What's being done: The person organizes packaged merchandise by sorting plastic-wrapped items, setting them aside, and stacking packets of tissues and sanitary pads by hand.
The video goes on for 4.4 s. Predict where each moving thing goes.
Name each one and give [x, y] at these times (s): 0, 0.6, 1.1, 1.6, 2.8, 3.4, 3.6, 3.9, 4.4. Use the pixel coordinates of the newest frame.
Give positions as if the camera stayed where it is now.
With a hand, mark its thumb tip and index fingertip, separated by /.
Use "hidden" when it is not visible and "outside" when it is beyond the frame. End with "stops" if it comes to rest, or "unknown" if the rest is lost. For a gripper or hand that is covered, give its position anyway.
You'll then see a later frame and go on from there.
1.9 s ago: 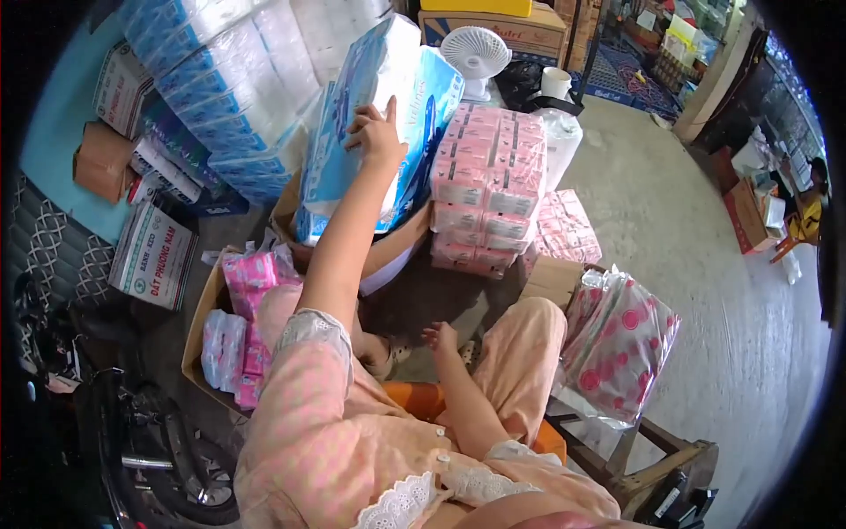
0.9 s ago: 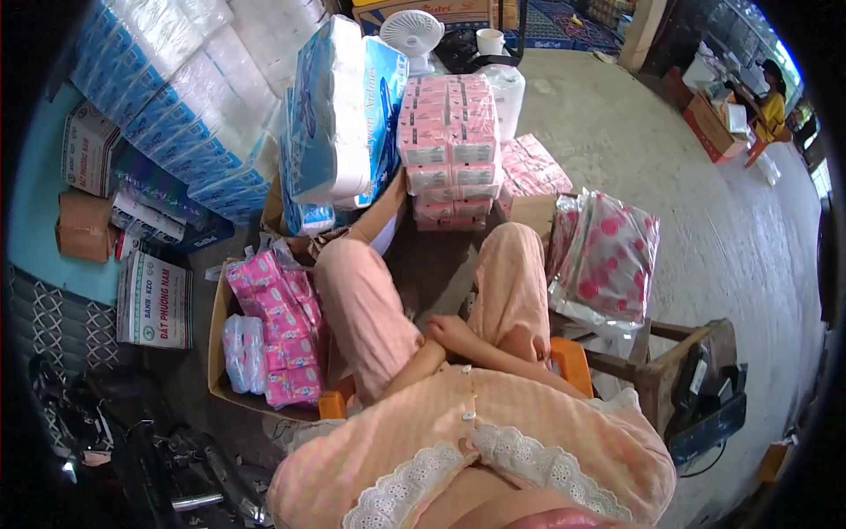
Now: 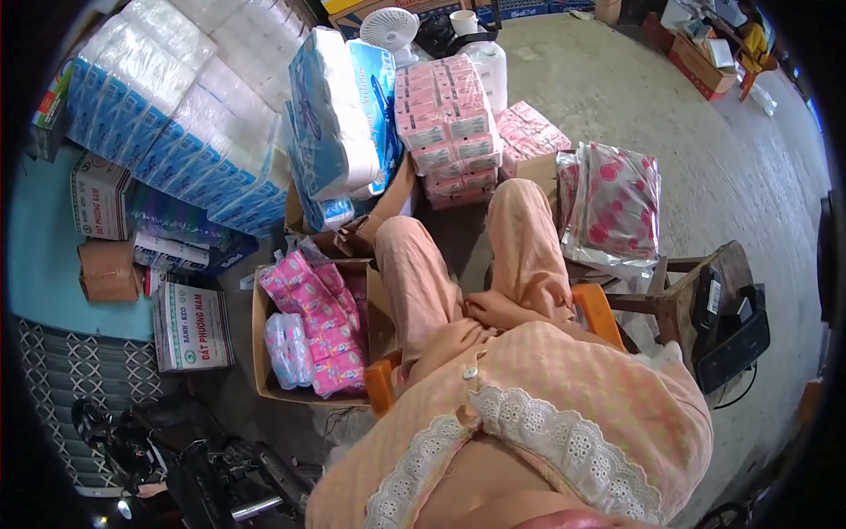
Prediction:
pink tissue multipack: [442, 101] [442, 101] [442, 101] [442, 101] [457, 139] [456, 256] [461, 258] [450, 238] [447, 247]
left hand: [473, 332]/[469, 330] [404, 372]/[398, 375] [396, 345]/[386, 353] [417, 191]/[417, 203] [433, 189]/[434, 198] [441, 244]/[440, 254] [450, 250]/[450, 262] [442, 237]/[443, 250] [448, 242]/[450, 254]
right hand: [469, 307]/[464, 303] [467, 285]/[463, 283] [466, 248]/[466, 245] [501, 189]/[518, 165] [522, 174]/[536, 159] [472, 280]/[485, 255] [482, 252]/[482, 253] [480, 226]/[485, 233] [482, 234]/[478, 243]

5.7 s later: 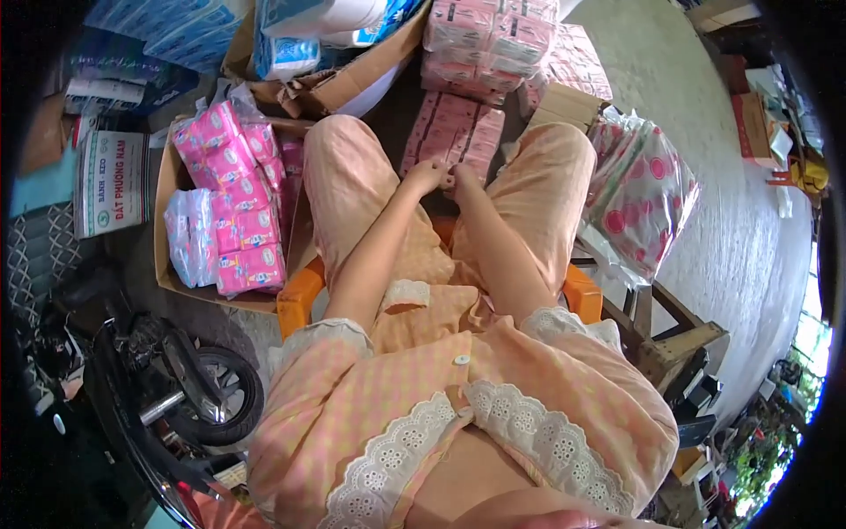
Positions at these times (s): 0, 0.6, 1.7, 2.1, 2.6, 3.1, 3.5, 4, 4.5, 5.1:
pink tissue multipack: [452, 139] [455, 131] [453, 108] [453, 108] [453, 108] hidden hidden hidden hidden hidden
pink tissue multipack: [492, 26] [492, 26] [501, 5] [476, 98] [444, 151] [445, 124] [451, 133] [457, 118] [458, 112] hidden
pink tissue multipack: [473, 75] [473, 75] [473, 75] [473, 75] [473, 75] [473, 75] [473, 75] [473, 75] [494, 18] [468, 112]
left hand: [444, 163]/[440, 165] [448, 164]/[446, 165] [444, 149]/[436, 153] [425, 129]/[432, 145] [431, 143]/[433, 156] [428, 141]/[435, 156] [422, 158]/[419, 174] [421, 146]/[425, 148] [439, 144]/[433, 134] [398, 112]/[387, 111]
right hand: [451, 164]/[451, 167] [451, 161]/[446, 162] [504, 61]/[498, 72] [457, 157]/[457, 167] [446, 174]/[441, 188] [452, 149]/[451, 158] [449, 168]/[449, 171] [449, 137]/[450, 151] [494, 47]/[489, 58] [451, 160]/[444, 168]

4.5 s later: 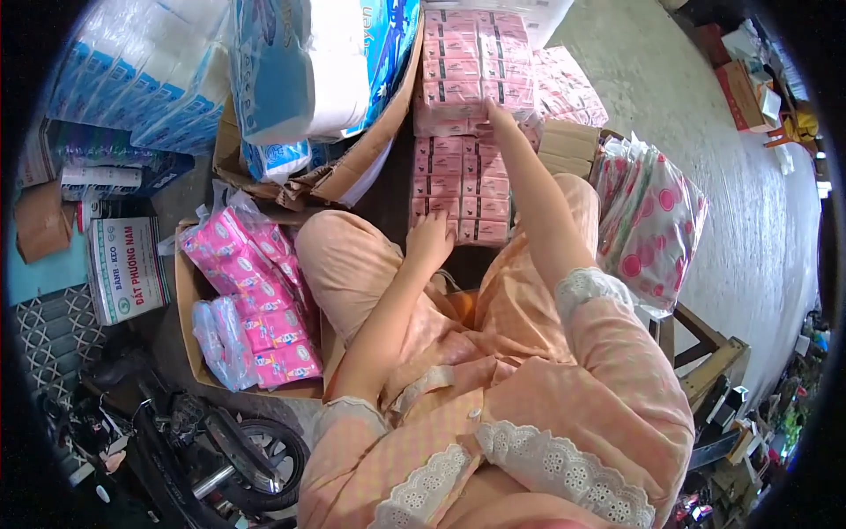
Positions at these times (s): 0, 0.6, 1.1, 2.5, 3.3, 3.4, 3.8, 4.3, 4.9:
pink tissue multipack: [477, 65] [472, 185] [473, 188] [462, 182] stops
pink tissue multipack: [566, 87] [566, 87] [566, 87] [557, 84] [557, 85] [559, 83] [565, 43] [485, 82] [471, 64]
left hand: [450, 227]/[441, 215] [402, 200]/[391, 197] [431, 224]/[410, 218] [472, 137]/[466, 116] [469, 134]/[464, 113] [469, 134]/[465, 112] [470, 138]/[467, 115] [414, 132]/[413, 132] [457, 108]/[432, 82]
right hand: [484, 97]/[480, 109] [463, 236]/[458, 246] [468, 236]/[466, 246] [535, 117]/[549, 115] [553, 104]/[556, 108] [562, 98]/[566, 103] [606, 51]/[610, 66] [472, 89]/[478, 85] [518, 85]/[513, 96]

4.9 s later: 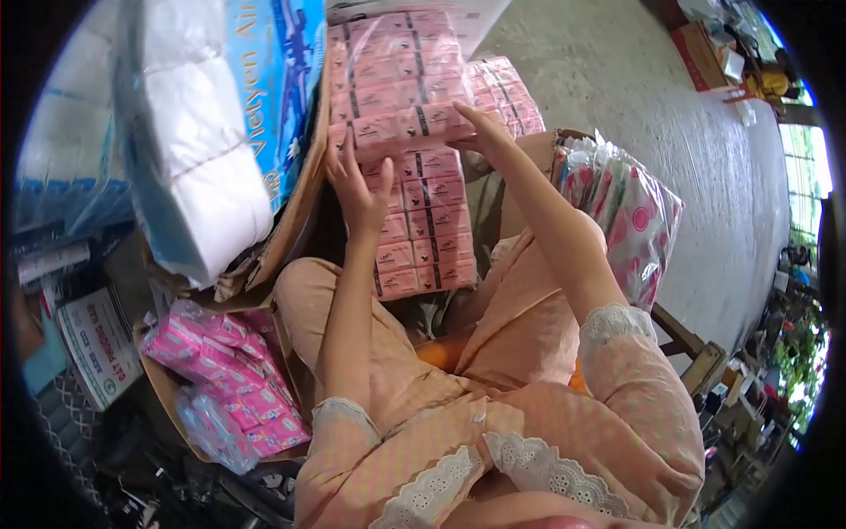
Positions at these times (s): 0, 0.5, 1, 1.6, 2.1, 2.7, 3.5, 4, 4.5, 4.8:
pink tissue multipack: [502, 102] [502, 100] [493, 95] [601, 128] [421, 261] [410, 239] [404, 225] stops
left hand: [388, 160]/[351, 132] [426, 99]/[427, 71] [418, 99]/[424, 72] [395, 134]/[404, 115] [369, 267]/[356, 267] [350, 289]/[346, 285] [329, 356]/[317, 345] [224, 440]/[235, 407] [218, 423]/[225, 402] [336, 450]/[323, 449]
right hand: [461, 104]/[456, 113] [503, 125]/[484, 139] [482, 134]/[478, 145] [532, 184]/[527, 208] [405, 334]/[399, 340] [417, 311]/[420, 321] [410, 362]/[412, 345] [415, 360]/[416, 351] [417, 367]/[420, 356] [551, 311]/[535, 295]

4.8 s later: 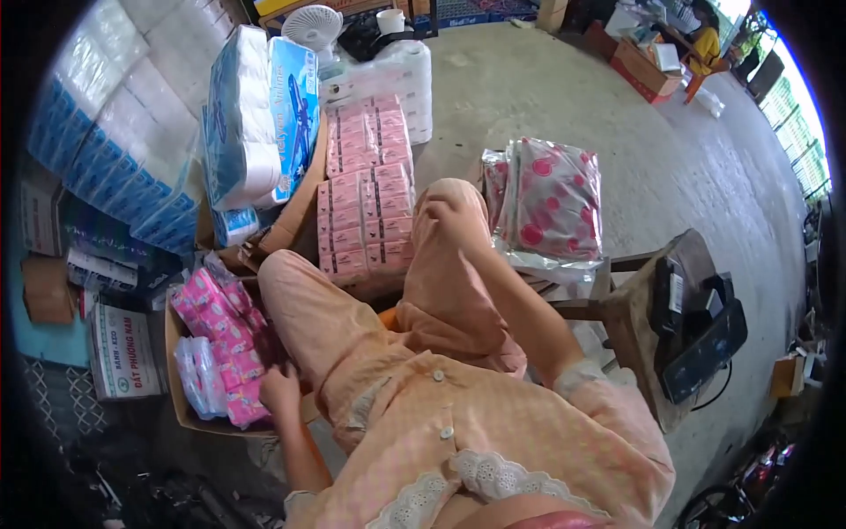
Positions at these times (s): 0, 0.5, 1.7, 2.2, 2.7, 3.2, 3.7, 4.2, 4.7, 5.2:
light blue sanitary pad bundle: [200, 376] [200, 376] [200, 376] [200, 376] [200, 376] [200, 376] [196, 377] [153, 390] [282, 393] [323, 245]
left hand: [284, 362]/[277, 372] [282, 367]/[273, 384] [276, 245]/[274, 256] [294, 256]/[298, 265] [205, 304]/[208, 297] [203, 376]/[212, 350] [199, 378]/[208, 373] [137, 379]/[149, 385] [408, 474]/[399, 467] [344, 366]/[349, 360]
right hand: [433, 207]/[423, 203] [449, 197]/[437, 193] [511, 269]/[527, 284] [508, 263]/[527, 274] [499, 254]/[519, 263] [491, 256]/[509, 256] [488, 259]/[505, 258] [487, 256]/[500, 252] [414, 282]/[398, 278] [376, 202]/[379, 172]

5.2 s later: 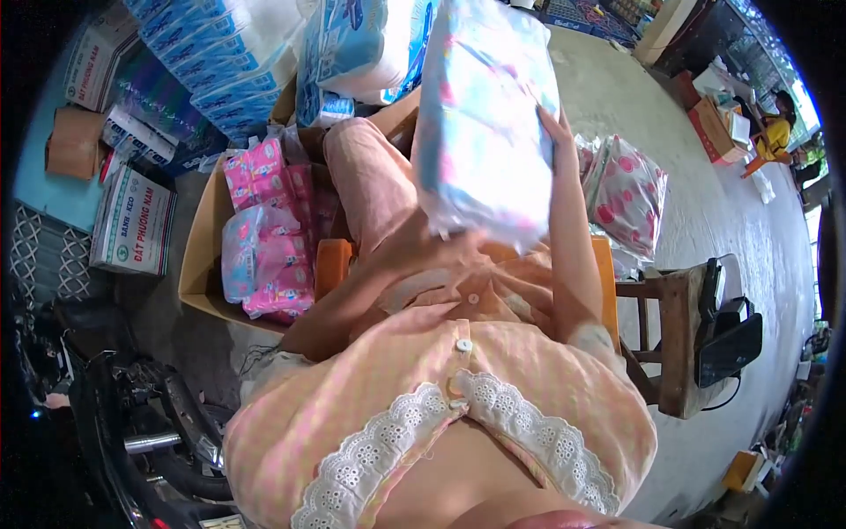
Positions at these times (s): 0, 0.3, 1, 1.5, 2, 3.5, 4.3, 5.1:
light blue sanitary pad bundle: [486, 122] [459, 121] [473, 111] [481, 115] stops
left hand: [477, 232]/[479, 232] [434, 200]/[445, 208] unknown
right hand: [537, 112]/[535, 95] [498, 145]/[510, 143] [460, 166]/[466, 168] [496, 155]/[492, 163] [498, 156]/[492, 164] [493, 159]/[487, 165] stops

